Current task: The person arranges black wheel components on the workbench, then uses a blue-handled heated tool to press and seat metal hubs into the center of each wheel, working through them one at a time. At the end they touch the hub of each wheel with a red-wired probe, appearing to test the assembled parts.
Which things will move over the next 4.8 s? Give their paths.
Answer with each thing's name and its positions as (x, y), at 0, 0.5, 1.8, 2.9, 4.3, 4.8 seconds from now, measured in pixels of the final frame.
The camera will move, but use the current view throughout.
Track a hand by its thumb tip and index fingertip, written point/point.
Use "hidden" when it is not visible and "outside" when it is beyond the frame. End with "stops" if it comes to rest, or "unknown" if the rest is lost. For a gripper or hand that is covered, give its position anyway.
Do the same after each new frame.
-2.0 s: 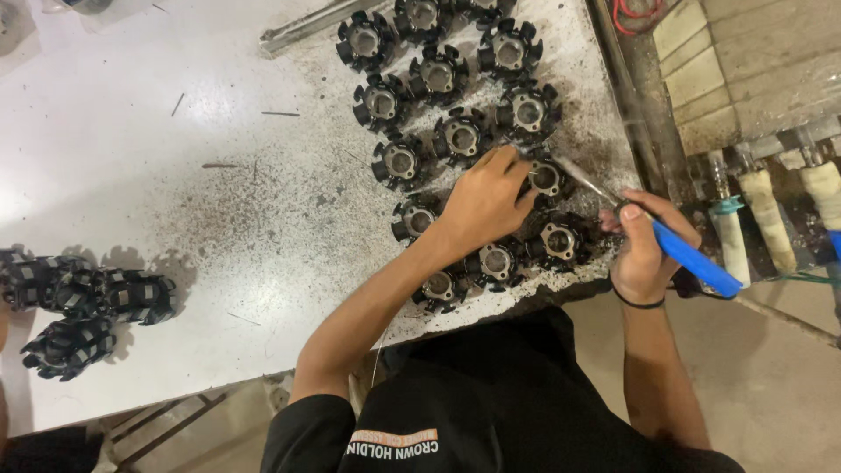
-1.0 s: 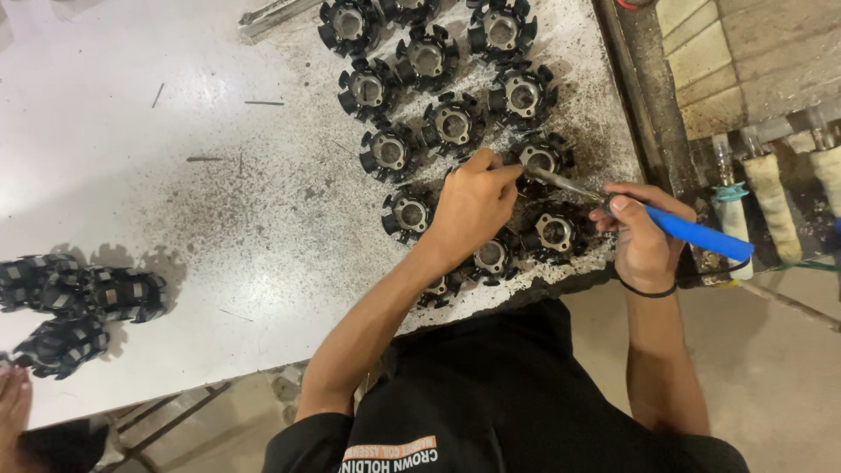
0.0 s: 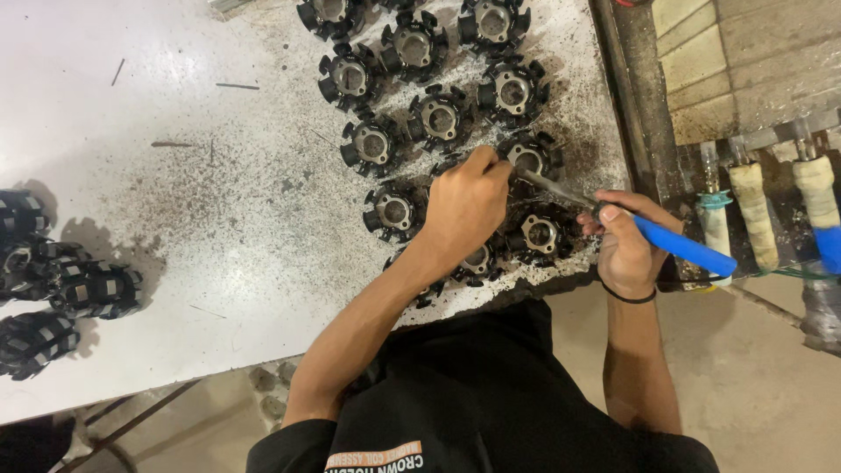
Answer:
blue-handled soldering iron: (626, 221) (660, 260) (646, 314) (784, 300) outside outside
left hand: (499, 179)/(506, 169) (482, 202)/(484, 190) (510, 265)/(519, 246) (465, 275)/(472, 262) (302, 285)/(299, 286) (322, 283)/(317, 283)
right hand: (616, 208)/(606, 196) (650, 250)/(638, 238) (633, 302)/(624, 289) (817, 331)/(799, 314) outside outside

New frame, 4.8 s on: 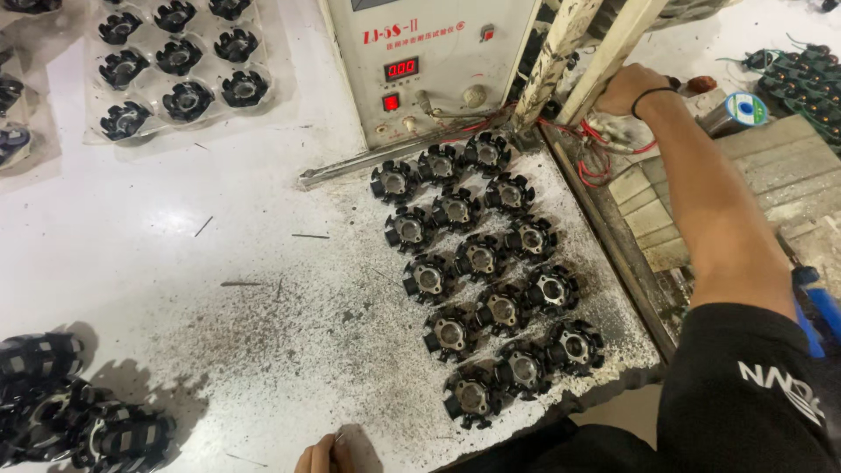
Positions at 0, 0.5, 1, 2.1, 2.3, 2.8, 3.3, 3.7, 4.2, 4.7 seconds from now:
white test probes with red wires: (607, 131) (619, 127) (609, 134) (638, 243) (623, 281) (625, 293) (606, 343) (601, 342) (601, 299) (585, 276)
left hand: (334, 430)/(329, 431) (343, 418)/(336, 417) (338, 419)/(333, 417) (334, 405)/(330, 405) (335, 404)/(331, 405) (334, 407)/(330, 408) (324, 423)/(320, 421) (327, 424)/(323, 423) stops
right hand: (599, 101)/(617, 88) (606, 107)/(610, 102) (573, 123)/(611, 120) (608, 229)/(612, 219) (601, 275)/(601, 260) (608, 292)/(604, 278) (586, 336)/(586, 328) (592, 338)/(593, 328) (589, 296)/(590, 284) (569, 270)/(568, 258)

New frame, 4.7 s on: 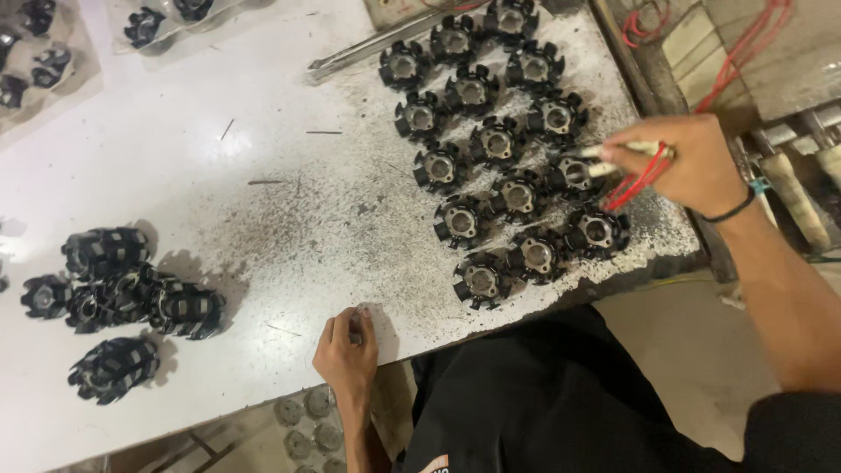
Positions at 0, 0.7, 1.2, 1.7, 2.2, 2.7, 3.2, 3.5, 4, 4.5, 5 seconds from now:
white test probes with red wires: (623, 156) (586, 57) (564, 8) (521, 9) (487, 33) (503, 78) (531, 134) (554, 194) (567, 238) (563, 263) (515, 280)
right hand: (608, 155)/(608, 141) (575, 63)/(580, 55) (550, 10)/(555, 3) (513, 11)/(513, 4) (475, 34)/(481, 30) (494, 77)/(496, 68) (519, 131)/(521, 122) (547, 190)/(549, 177) (561, 237)/(564, 223) (561, 269)/(563, 255) (510, 285)/(510, 271)

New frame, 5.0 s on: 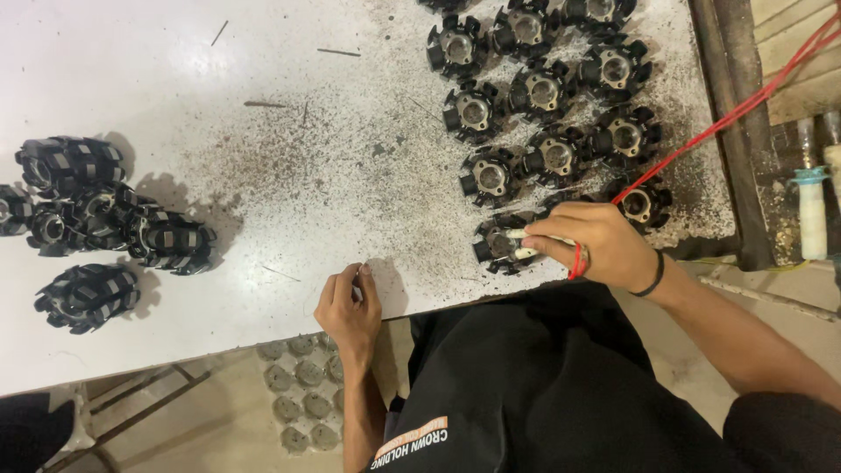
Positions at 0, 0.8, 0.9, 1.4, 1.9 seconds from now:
white test probes with red wires: (536, 243) (536, 128) (525, 106) (504, 53) outside
right hand: (530, 248)/(531, 233) (525, 132)/(523, 121) (516, 107)/(519, 92) (492, 55)/(492, 45) outside

